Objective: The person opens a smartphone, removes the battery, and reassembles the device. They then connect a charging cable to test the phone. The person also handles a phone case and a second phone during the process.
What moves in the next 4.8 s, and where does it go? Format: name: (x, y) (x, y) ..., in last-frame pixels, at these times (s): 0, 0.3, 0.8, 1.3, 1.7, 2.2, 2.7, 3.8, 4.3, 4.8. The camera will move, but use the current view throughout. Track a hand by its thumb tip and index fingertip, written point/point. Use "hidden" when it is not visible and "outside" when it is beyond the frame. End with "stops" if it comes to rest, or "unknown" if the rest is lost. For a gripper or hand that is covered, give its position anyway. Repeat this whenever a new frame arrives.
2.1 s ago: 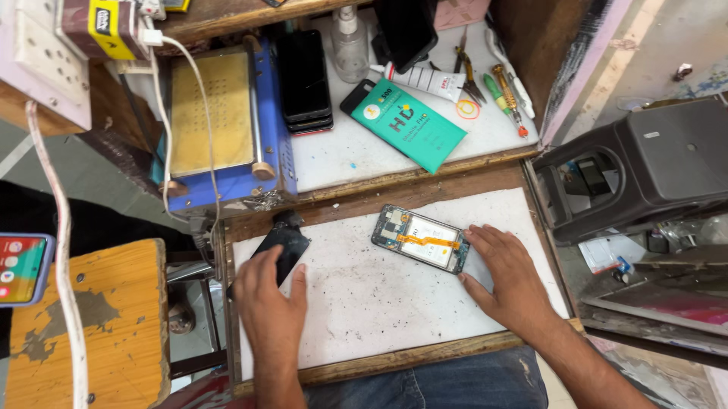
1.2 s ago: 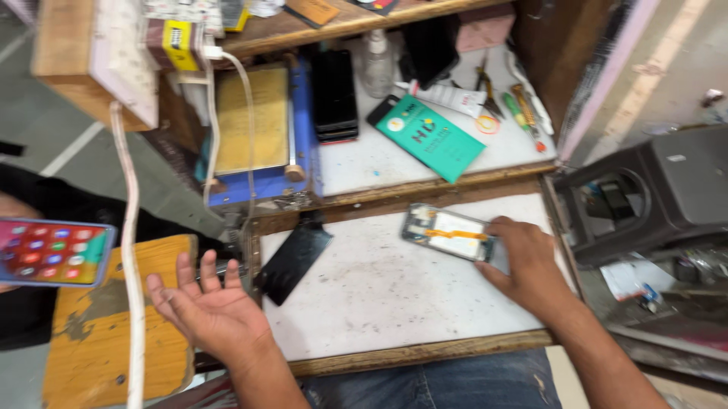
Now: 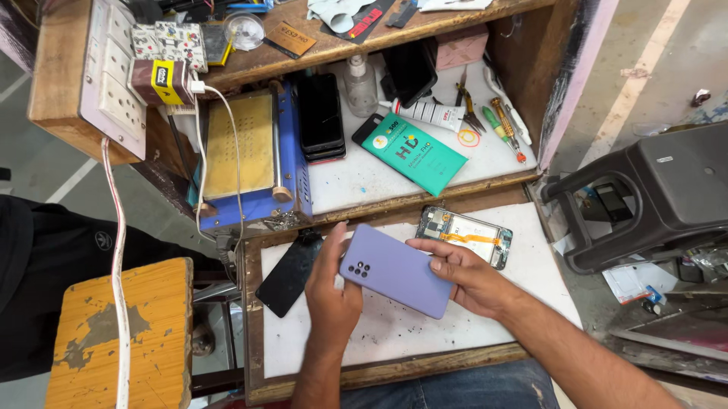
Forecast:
opened phone with orange ribbon cable: (465, 236) (465, 236) (465, 236) (458, 236) (458, 236) (399, 260) (411, 253) (401, 251) (430, 232) (457, 226)
lavender phone case: (397, 270) (399, 264) (387, 286) (411, 318) (435, 323) (425, 324) (416, 326) stops
left hand: (359, 267)/(348, 232) (388, 291)/(386, 243) (392, 308)/(367, 231) (419, 329)/(421, 258) (440, 337)/(437, 275) (395, 271)/(400, 258) (394, 286)/(374, 244) (389, 294)/(379, 260) (189, 286)/(175, 283) (182, 294)/(176, 295)
right hand: (431, 260)/(408, 246) (432, 256)/(408, 246) (420, 274)/(395, 263) (467, 250)/(468, 216) (466, 265)/(473, 232) (411, 287)/(425, 243) (431, 239)/(418, 240) (432, 269)/(418, 276) (456, 256)/(443, 260) (484, 250)/(467, 253)

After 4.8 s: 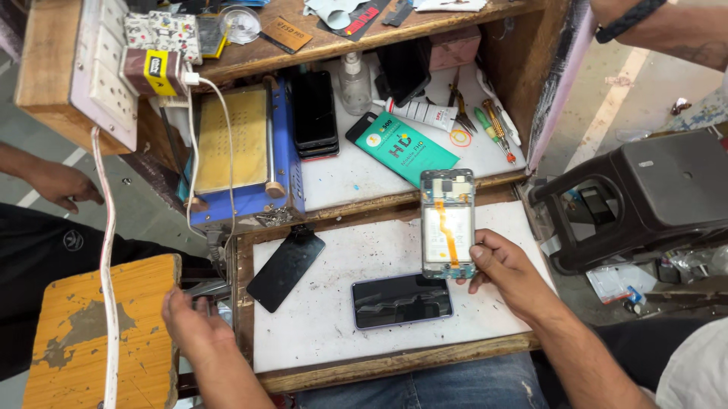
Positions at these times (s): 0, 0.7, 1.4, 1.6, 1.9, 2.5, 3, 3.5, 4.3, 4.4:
opened phone with orange ribbon cable: (448, 224) (389, 253) (399, 260) (421, 259) (482, 200) (476, 149) (460, 143) (467, 144) stops
left hand: (170, 290)/(163, 292) (387, 291)/(381, 261) (359, 282)/(365, 258) (365, 279)/(359, 250) (403, 333)/(403, 275) (405, 337)/(402, 282) stops
right hand: (475, 248)/(458, 251) (416, 276)/(402, 271) (439, 256)/(430, 229) (464, 248)/(454, 229) (525, 208)/(520, 193) (498, 185)/(519, 153) (471, 180)/(506, 136) (407, 188)/(414, 147) (397, 161)/(408, 119) (389, 166)/(397, 126)

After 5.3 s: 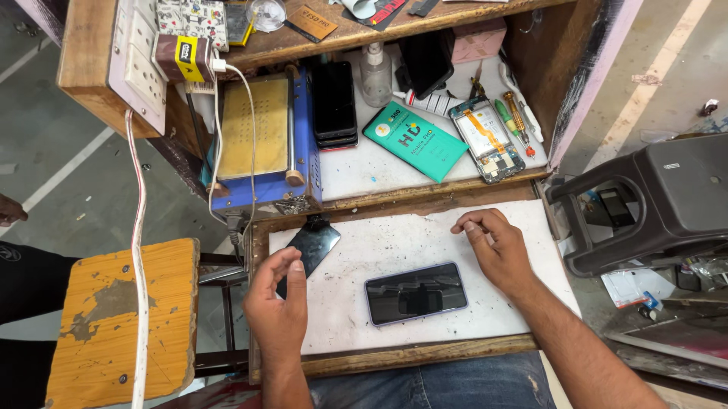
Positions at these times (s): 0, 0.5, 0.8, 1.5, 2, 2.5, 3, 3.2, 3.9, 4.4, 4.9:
dark gray smartphone: (416, 293) (416, 293) (416, 293) (416, 293) (416, 293) (416, 293) (416, 293) (420, 294) (430, 268) (431, 264) (424, 262)
lavender phone case: (419, 317) (419, 317) (419, 317) (419, 317) (419, 317) (419, 317) (419, 317) (426, 317) (449, 277) (449, 277) (413, 234)
left hand: (298, 264)/(294, 250) (270, 235)/(262, 222) (227, 189)/(218, 173) (252, 98)/(229, 63) (257, 92)/(206, 44) (359, 209)/(343, 205) (402, 328)/(396, 273) (408, 331)/(406, 274) (435, 311)/(399, 250) (436, 306)/(398, 245) (419, 297)/(392, 243)
right hand: (467, 225)/(460, 226) (482, 221)/(474, 236) (488, 216)/(483, 222) (476, 221)/(479, 202) (476, 222)/(476, 207) (471, 227)/(467, 219) (472, 239)/(464, 230) (467, 257)/(459, 243) (453, 286)/(456, 225) (459, 274)/(454, 225) (469, 252)/(449, 232)

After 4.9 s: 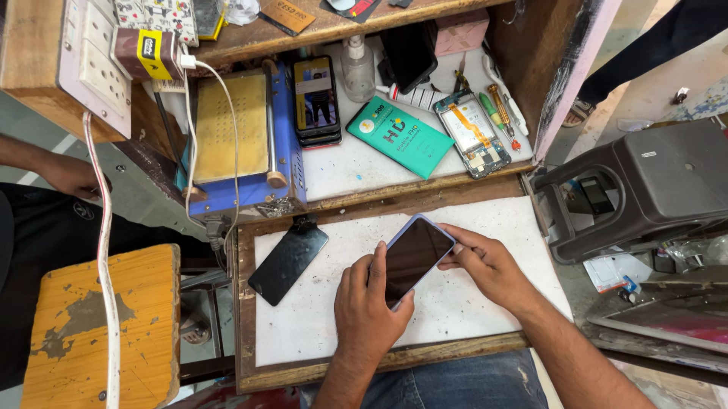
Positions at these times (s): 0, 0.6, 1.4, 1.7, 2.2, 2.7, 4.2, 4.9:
dark gray smartphone: (413, 261) (412, 264) (418, 290) (413, 296) (426, 306) (425, 298) (283, 304) (325, 288)
lavender phone case: (402, 233) (402, 236) (420, 267) (414, 274) (431, 277) (438, 319) (376, 279) (324, 280)
left hand: (409, 295)/(380, 242) (408, 300)/(384, 242) (401, 325)/(402, 265) (394, 330)/(402, 269) (407, 341)/(414, 277) (421, 339)/(409, 264) (272, 349)/(287, 267) (281, 286)/(350, 250)
right hand: (458, 248)/(437, 229) (459, 251)/(437, 237) (460, 266)/(434, 243) (460, 277)/(435, 258) (472, 275)/(442, 267) (454, 260)/(438, 266) (415, 260)/(413, 254) (363, 237)/(353, 222)

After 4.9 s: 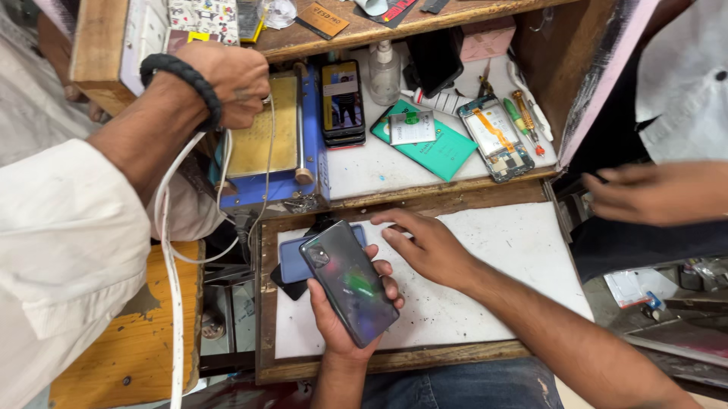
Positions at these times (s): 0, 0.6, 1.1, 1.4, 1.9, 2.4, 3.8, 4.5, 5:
dark gray smartphone: (349, 283) (415, 254) (449, 228) (453, 229) (455, 229) (453, 232) (471, 304) (483, 332) (476, 393)
thick white charging cable: (202, 261) (202, 261) (202, 261) (202, 261) (199, 251) (203, 271) (165, 341) (291, 305) (275, 316)
left hand: (305, 280)/(373, 248) (426, 254)/(413, 225) (334, 230)/(321, 207) (245, 209)/(233, 196) (240, 15)/(236, 33) (226, 61)/(203, 60) (240, 79)/(214, 85) (322, 175)/(310, 161) (459, 317)/(473, 329)
right hand: (385, 236)/(375, 221) (451, 244)/(416, 230) (471, 211)/(429, 209) (479, 207)/(433, 206) (484, 208)/(436, 206) (481, 211)/(434, 209) (514, 327)/(413, 309) (507, 370)/(466, 336) outside/(429, 387)

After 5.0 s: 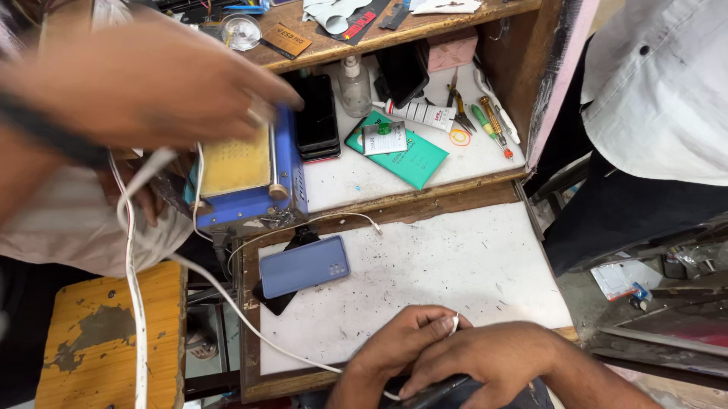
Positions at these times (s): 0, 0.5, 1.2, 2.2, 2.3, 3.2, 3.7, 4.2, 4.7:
dark gray smartphone: (455, 395) (463, 225) (461, 233) (454, 243) (452, 244) (451, 244) (451, 246) (458, 242) (464, 239)
thick white charging cable: (256, 332) (247, 330) (262, 332) (254, 343) (253, 344) (221, 236) (211, 260) stops
left hand: (440, 321)/(456, 332) (406, 282)/(415, 276) (447, 292)/(455, 282) (438, 302)/(450, 305) (438, 304)/(449, 306) (435, 301)/(446, 302) (434, 303)/(445, 305) (438, 306)/(448, 308) (442, 303)/(450, 309)
right hand: outside/(409, 392) (501, 208)/(443, 207) (499, 218)/(442, 215) (491, 238)/(424, 239) (489, 238)/(423, 240) (495, 230)/(434, 220) (493, 232)/(431, 224) (502, 231)/(440, 221) (506, 229)/(436, 234)

